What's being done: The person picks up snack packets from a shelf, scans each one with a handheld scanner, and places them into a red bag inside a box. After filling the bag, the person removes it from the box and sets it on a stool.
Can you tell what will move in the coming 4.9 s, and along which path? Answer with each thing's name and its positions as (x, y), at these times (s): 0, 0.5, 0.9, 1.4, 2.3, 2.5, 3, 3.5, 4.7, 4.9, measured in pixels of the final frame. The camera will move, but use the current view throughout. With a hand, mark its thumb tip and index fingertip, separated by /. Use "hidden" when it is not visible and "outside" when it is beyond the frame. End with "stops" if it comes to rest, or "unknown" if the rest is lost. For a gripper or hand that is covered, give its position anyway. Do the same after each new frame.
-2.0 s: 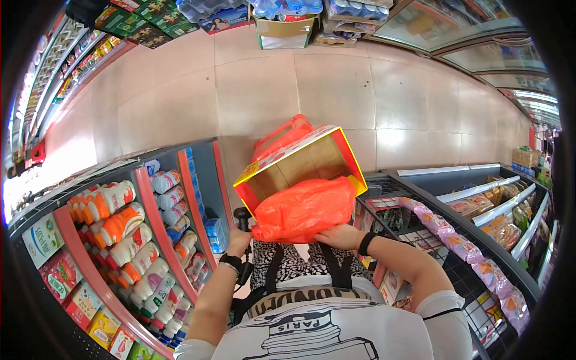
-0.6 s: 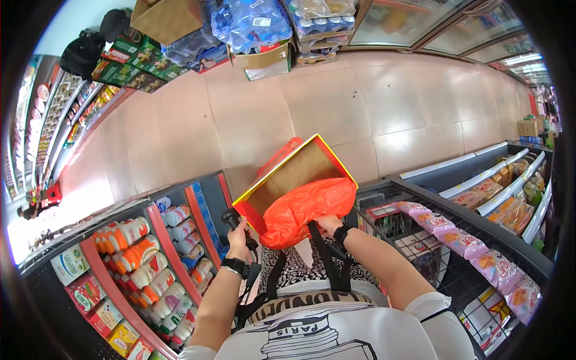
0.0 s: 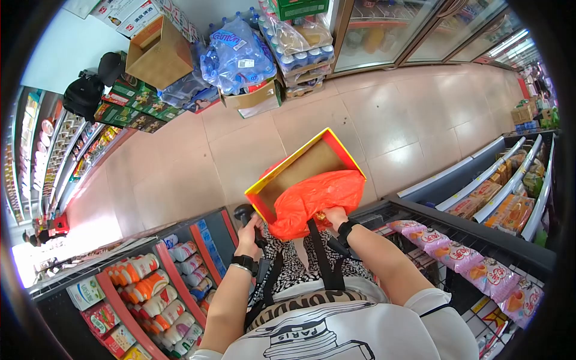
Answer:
black handheld barcode scanner: (245, 215) (256, 153) (243, 151) (251, 164) (251, 172) (254, 156) (262, 151) (289, 140) (272, 129) (284, 123)
red plastic bag: (315, 202) (314, 182) (308, 183) (312, 189) (314, 193) (317, 184) (316, 179) (318, 173) (320, 160) (319, 159)
red and yellow cardboard box: (305, 178) (315, 152) (326, 154) stops
left hand: (256, 215)/(257, 219) (270, 175)/(251, 162) (249, 169)/(241, 160) (255, 179)/(250, 176) (256, 181)/(261, 184) (260, 170)/(262, 169) (272, 169)/(264, 164) (296, 161)/(289, 153) (280, 153)/(276, 141) (289, 158)/(287, 141)
right hand: (321, 210)/(322, 209) (311, 185)/(310, 193) (310, 205)/(313, 208) (341, 196)/(337, 194) (358, 207)/(346, 209) (369, 204)/(364, 208) (361, 180)/(370, 166) (313, 149)/(317, 139) (321, 201)/(331, 183) (351, 234)/(357, 217)

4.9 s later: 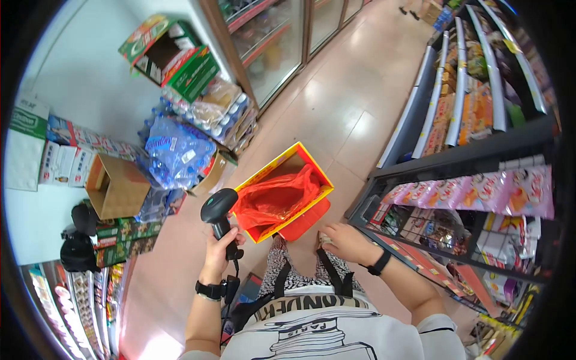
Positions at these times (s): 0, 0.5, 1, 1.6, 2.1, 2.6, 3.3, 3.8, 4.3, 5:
black handheld barcode scanner: (219, 207) (350, 254) (405, 299) (443, 319) (439, 328) (431, 318) (412, 324) (403, 312) (364, 300) (207, 269)
purple and silver snack packet: hidden hidden hidden hidden (520, 286) (491, 332) (460, 322) (418, 288) (385, 284) (291, 209)
left hand: (236, 230)/(230, 216) (349, 297)/(346, 261) (380, 333)/(390, 309) (423, 344)/(429, 327) (419, 354)/(426, 332) (409, 344)/(415, 328) (391, 349)/(405, 328) (375, 336)/(387, 325) (349, 326)/(350, 310) (216, 294)/(221, 280)
right hand: (326, 246)/(323, 230) (413, 301)/(414, 291) (470, 339)/(481, 334) (510, 309)/(525, 293) (520, 295)/(529, 285) (489, 343)/(493, 332) (452, 340)/(462, 317) (419, 300)/(418, 285) (385, 294)/(383, 276) (291, 215)/(287, 208)

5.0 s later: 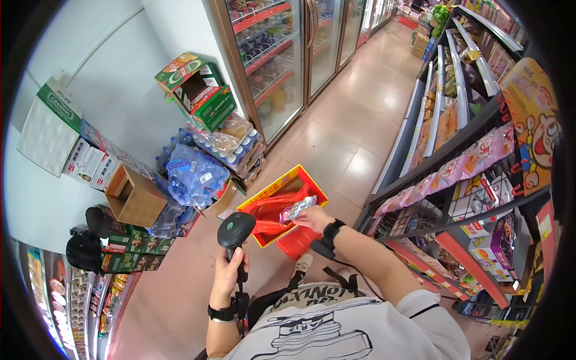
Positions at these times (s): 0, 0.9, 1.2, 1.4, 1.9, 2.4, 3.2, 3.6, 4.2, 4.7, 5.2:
black handheld barcode scanner: (236, 230) (396, 230) (402, 240) (402, 241) (408, 248) (384, 252) (316, 238) (233, 219) (256, 220) (390, 225) (398, 234)
purple and silver snack packet: hidden (520, 242) (517, 238) (518, 245) (503, 279) (421, 255) (354, 234) (302, 222) (297, 219) hidden hidden
left hand: (241, 249)/(245, 244) (384, 252)/(387, 245) (391, 260)/(391, 256) (394, 263)/(392, 257) (398, 271)/(400, 261) (370, 277)/(378, 264) (311, 264)/(310, 253) (237, 243)/(239, 236) (257, 244)/(256, 236) (379, 247)/(382, 238) (389, 256)/(390, 248)
right hand: (298, 213)/(295, 209) (513, 267)/(519, 259) (508, 246)/(518, 232) (515, 248)/(517, 242) (505, 285)/(504, 278) (427, 237)/(420, 240) (357, 211)/(354, 219) (318, 207)/(313, 209) (333, 236)/(330, 236) (509, 266)/(514, 259) (512, 237)/(513, 231)

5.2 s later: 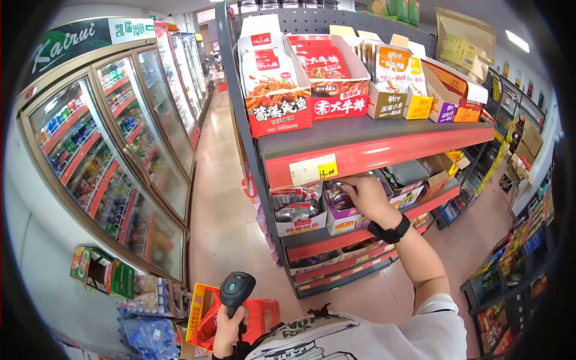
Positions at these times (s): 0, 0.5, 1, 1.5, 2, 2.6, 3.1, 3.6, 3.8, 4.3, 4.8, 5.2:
black handheld barcode scanner: (237, 290) (233, 291) (202, 321) (188, 334) (174, 335) (155, 359) (169, 319) (220, 295) (226, 296) (232, 296) (199, 318) (194, 337)
purple and silver snack packet: (341, 193) (308, 247) (212, 292) (174, 312) (167, 310) (191, 329) (190, 321) hidden hidden hidden hidden hidden
purple and silver snack packet: hidden hidden hidden hidden hidden hidden hidden (350, 188) (348, 189) (340, 198) (248, 280) (210, 300)
left hand: (243, 307)/(242, 301) (239, 310)/(239, 302) (210, 342)/(207, 328) (196, 352)/(189, 333) (181, 351)/(178, 338) outside (175, 334)/(177, 327) (225, 315)/(225, 309) (233, 315)/(233, 309) (239, 316)/(238, 308) (205, 338)/(208, 332) (202, 357)/(197, 340)
right hand: (346, 188)/(345, 183) (362, 238)/(348, 239) (259, 277)/(258, 282) (220, 292)/(218, 299) (211, 294)/(208, 299) (203, 320)/(199, 319) (249, 280)/(240, 276) (361, 193)/(368, 165) (354, 203)/(358, 171) (372, 222)/(356, 202) (275, 282)/(255, 278) (230, 301)/(214, 302)

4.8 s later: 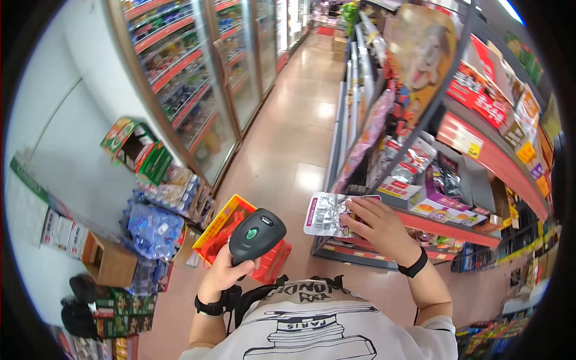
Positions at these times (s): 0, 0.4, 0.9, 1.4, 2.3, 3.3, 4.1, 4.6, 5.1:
black handheld barcode scanner: (256, 236) (232, 255) (208, 257) (196, 261) (168, 266) (263, 218) (288, 230) (286, 230) (240, 236)
purple and silver snack packet: (338, 215) (279, 220) (249, 223) (241, 222) (221, 244) hidden hidden hidden hidden
purple and silver snack packet: hidden hidden hidden hidden hidden hidden (469, 185) (444, 199) (334, 214)
left hand: (254, 262)/(256, 256) (229, 281)/(232, 259) (211, 282)/(213, 264) (194, 282)/(197, 266) (172, 282)/(177, 278) (259, 242)/(262, 233) (285, 253)/(287, 245) (282, 253)/(284, 246) (240, 264)/(243, 257)
right hand: (361, 229)/(347, 216) (300, 230)/(283, 223) (273, 231)/(255, 225) (264, 226)/(246, 223) (240, 238)/(235, 238) (439, 202)/(441, 189) (482, 175)/(479, 166) (448, 212)/(450, 197) (350, 226)/(344, 220)

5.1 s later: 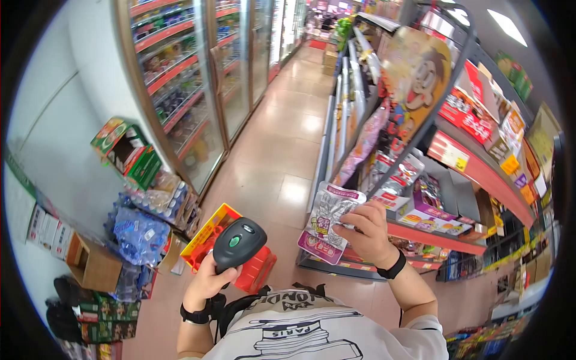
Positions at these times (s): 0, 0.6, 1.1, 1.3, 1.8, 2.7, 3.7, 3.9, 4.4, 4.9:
black handheld barcode scanner: (239, 243) (223, 235) (218, 235) (214, 235) (218, 237) (151, 254) (270, 216) (290, 219) (283, 226) (269, 229)
purple and silver snack packet: (330, 222) (258, 230) (254, 228) (252, 228) (254, 228) (221, 254) hidden hidden hidden hidden
purple and silver snack packet: hidden hidden hidden hidden hidden hidden hidden (438, 190) (439, 193) (389, 229)
left hand: (239, 271)/(241, 264) (226, 262)/(226, 248) (220, 261)/(222, 251) (216, 260)/(217, 248) (221, 262)/(221, 252) (158, 273)/(162, 269) (269, 237)/(269, 226) (290, 241)/(289, 230) (285, 246)/(283, 240) (266, 253)/(270, 245)
right hand: (345, 234)/(340, 228) (272, 242)/(263, 236) (266, 241)/(257, 234) (265, 241)/(257, 234) (266, 241)/(258, 234) (235, 248)/(233, 247) (426, 224)/(428, 212) (441, 199)/(447, 187) (452, 192)/(451, 185) (405, 225)/(405, 225)

